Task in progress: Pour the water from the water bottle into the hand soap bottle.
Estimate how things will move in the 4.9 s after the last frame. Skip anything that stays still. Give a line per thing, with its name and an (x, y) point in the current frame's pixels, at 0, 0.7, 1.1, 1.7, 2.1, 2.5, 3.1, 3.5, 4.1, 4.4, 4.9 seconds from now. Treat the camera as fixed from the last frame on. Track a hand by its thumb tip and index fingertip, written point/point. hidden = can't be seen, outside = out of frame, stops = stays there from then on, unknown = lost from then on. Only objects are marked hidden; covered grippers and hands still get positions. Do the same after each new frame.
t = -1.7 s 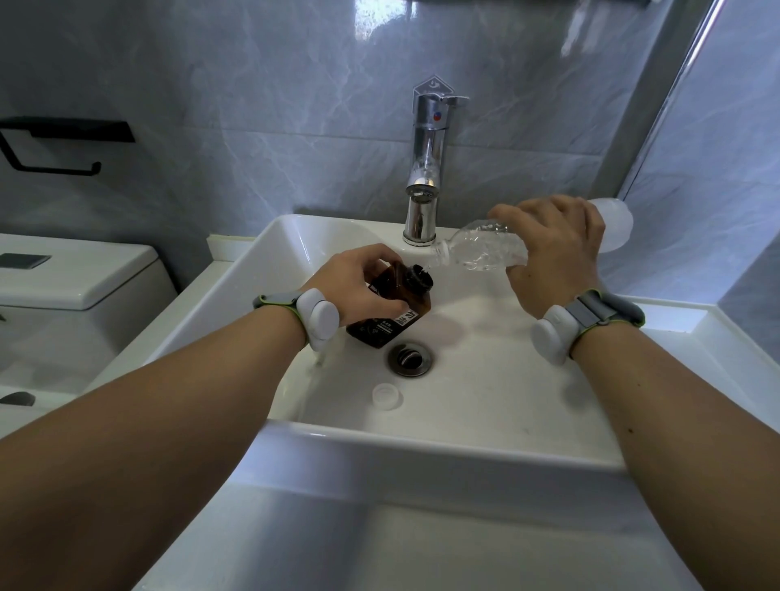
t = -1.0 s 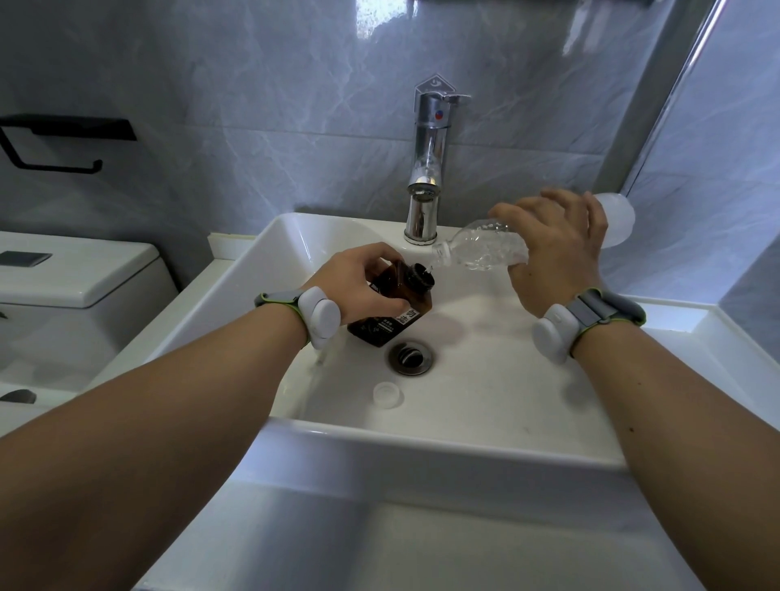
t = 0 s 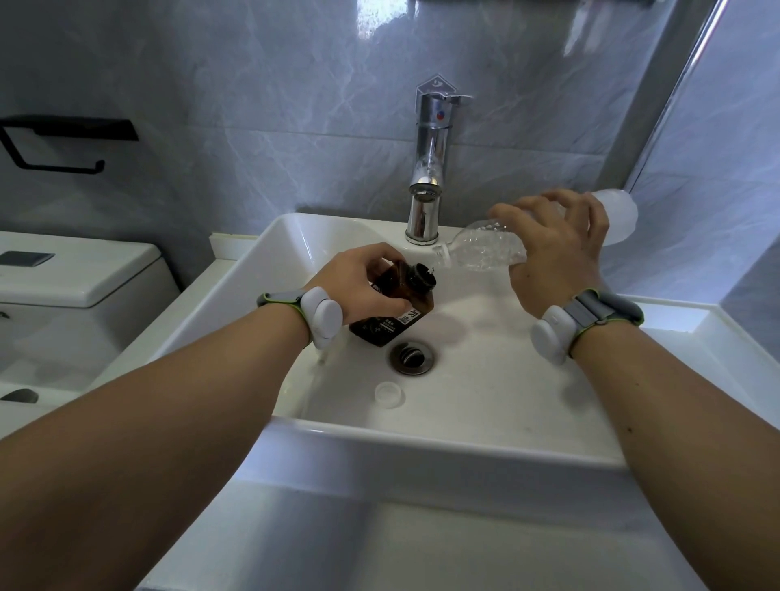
clear plastic water bottle: (536, 234) (526, 239) (527, 238) (529, 234) (529, 232) (530, 227) (530, 224) (530, 222) (529, 222) (527, 227) (511, 251)
right hand: (535, 263)/(496, 217) (529, 266)/(502, 221) (526, 268)/(498, 222) (530, 264)/(499, 217) (530, 259)/(498, 217) (534, 257)/(495, 216) (536, 249)/(494, 212) (534, 246)/(493, 210) (532, 249)/(491, 213) (529, 258)/(492, 215) (489, 275)/(492, 225)

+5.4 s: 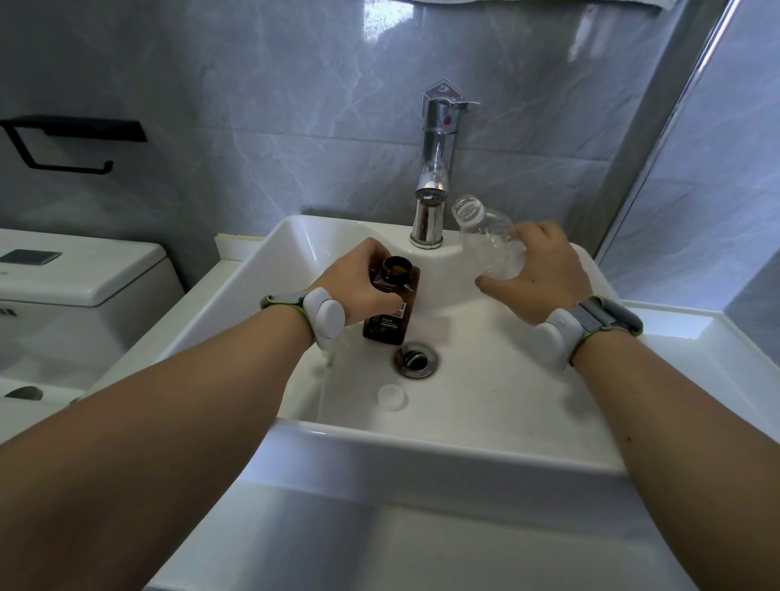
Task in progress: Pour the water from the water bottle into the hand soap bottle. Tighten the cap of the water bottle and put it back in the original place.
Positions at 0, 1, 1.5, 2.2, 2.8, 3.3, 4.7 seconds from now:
clear plastic water bottle: (506, 260) (513, 270) (512, 274) (527, 286) (533, 295) (531, 299) (527, 303)
brown hand soap bottle: (392, 301) (419, 315) stops
white bottle cap: (391, 397) (391, 397) hidden hidden (546, 176) (568, 187) (562, 195)
left hand: (395, 300)/(390, 266) (393, 337)/(377, 348) (403, 406)/(396, 383) (456, 323)/(461, 307) (557, 179)/(541, 160) (573, 187)/(563, 178) (557, 194)/(564, 189)
right hand: (478, 279)/(505, 241) (486, 284)/(521, 254) (482, 287)/(515, 260) (494, 276)/(522, 265) (505, 288)/(534, 271) (503, 279)/(533, 261) (502, 284)/(530, 266)

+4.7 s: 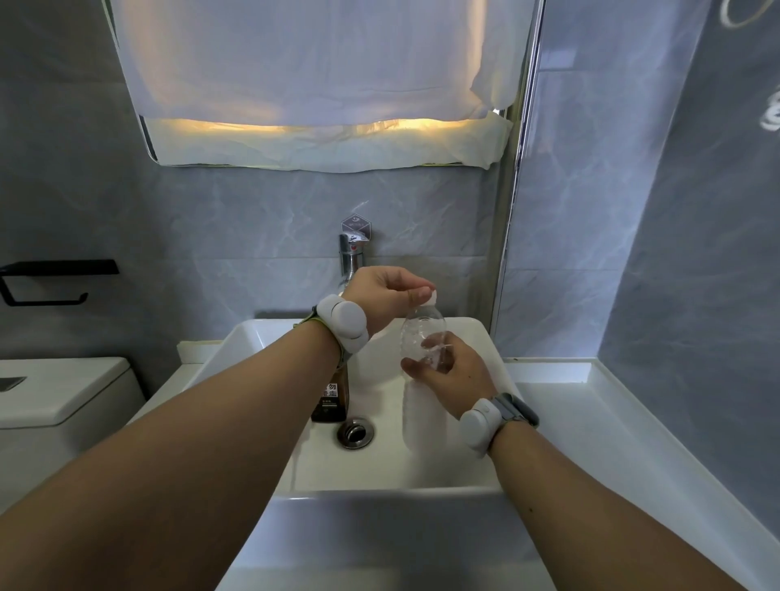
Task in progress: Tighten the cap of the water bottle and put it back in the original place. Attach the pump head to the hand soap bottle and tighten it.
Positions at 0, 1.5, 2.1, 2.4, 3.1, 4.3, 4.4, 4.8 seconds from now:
clear plastic water bottle: (424, 373) (430, 344) (558, 294) (591, 317) (597, 344) (588, 350) stops
white bottle cap: (428, 296) (426, 266) (561, 217) (597, 251) (606, 298) stops
left hand: (426, 295)/(429, 292) (431, 334)/(423, 315) (560, 293)/(546, 265) (593, 317)/(577, 290) (593, 351)/(582, 326) (582, 309)/(553, 283) (574, 299)/(546, 275) (499, 270)/(476, 257)
right hand: (403, 361)/(423, 344) (419, 352)/(444, 339) (560, 301)/(575, 285) (592, 322)/(606, 302) (603, 348)/(602, 338) (605, 305)/(626, 313) (593, 293)/(622, 295) (507, 266)/(532, 272)

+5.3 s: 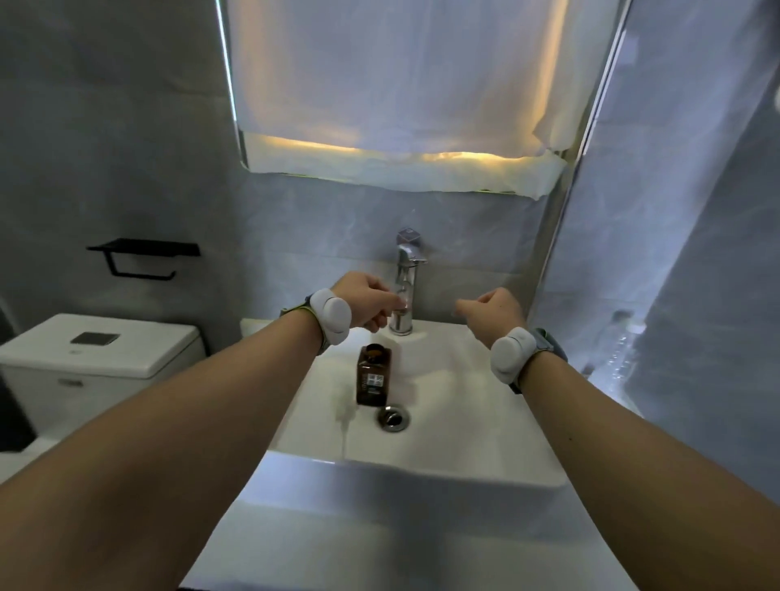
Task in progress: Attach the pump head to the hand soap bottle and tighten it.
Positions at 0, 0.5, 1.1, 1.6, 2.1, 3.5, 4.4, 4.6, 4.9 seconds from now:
white soap pump head: (345, 412) hidden hidden (339, 364) (330, 277) (360, 319) (363, 334) stops
left hand: (400, 305)/(390, 308) (349, 354)/(342, 360) (354, 389)/(326, 399) (346, 381)/(329, 389) (337, 288)/(323, 281) (369, 334)/(360, 321) (368, 350)/(359, 339) stops
right hand: (454, 310)/(480, 319) (392, 363)/(412, 351) (371, 391)/(380, 360) (365, 386)/(378, 362) (367, 379)/(379, 354) (362, 376)/(373, 357) stops

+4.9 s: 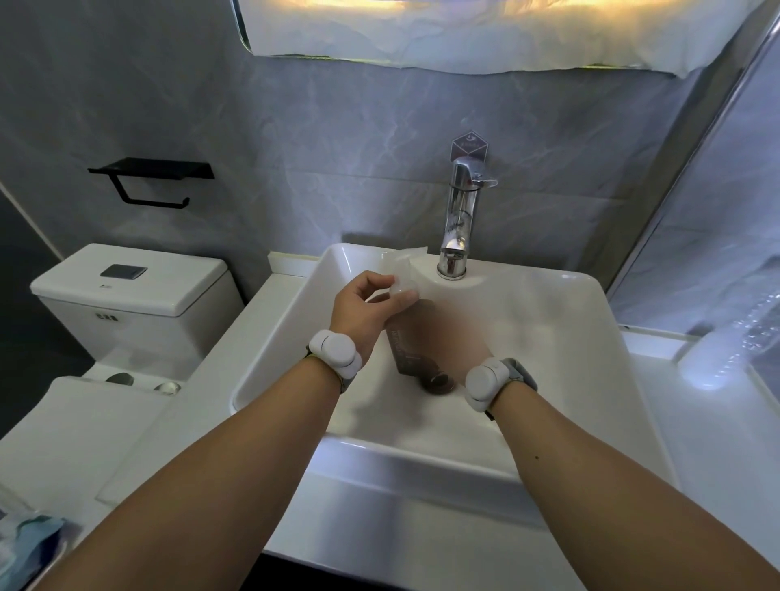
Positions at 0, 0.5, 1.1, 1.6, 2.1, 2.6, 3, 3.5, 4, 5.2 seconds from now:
left hand: (415, 298)/(396, 290) (404, 285)/(398, 278) (408, 283)/(409, 281) (418, 297)/(404, 284) (420, 298)/(410, 286) (423, 298)/(412, 287) (411, 303)/(416, 292) (415, 300)/(407, 286) (416, 304)/(414, 284) (426, 311)/(423, 298)

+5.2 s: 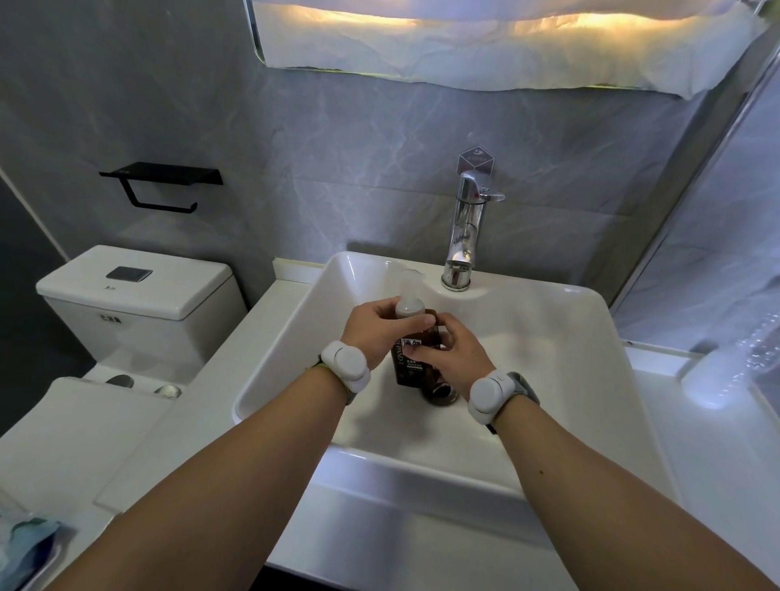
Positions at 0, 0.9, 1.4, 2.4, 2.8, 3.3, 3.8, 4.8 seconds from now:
brown hand soap bottle: (417, 349) (414, 354) (423, 349) (625, 334) (713, 343) (688, 373) (677, 384) (686, 371)
white soap pump head: (408, 296) (408, 299) (419, 293) (643, 255) (729, 269) (710, 322) (700, 343) (710, 329)
left hand: (430, 321)/(427, 309) (435, 319)/(425, 302) (446, 344)/(424, 316) (631, 335)/(616, 296) (722, 332)/(713, 311) (698, 366)/(668, 356) (689, 380)/(655, 364) (688, 359)/(659, 343)
right hand: (404, 347)/(414, 319) (404, 353)/(412, 324) (415, 352)/(429, 323) (624, 341)/(646, 307) (706, 340)/(737, 314) (680, 375)/(704, 362) (667, 383)/(690, 384) (696, 373)/(694, 393)

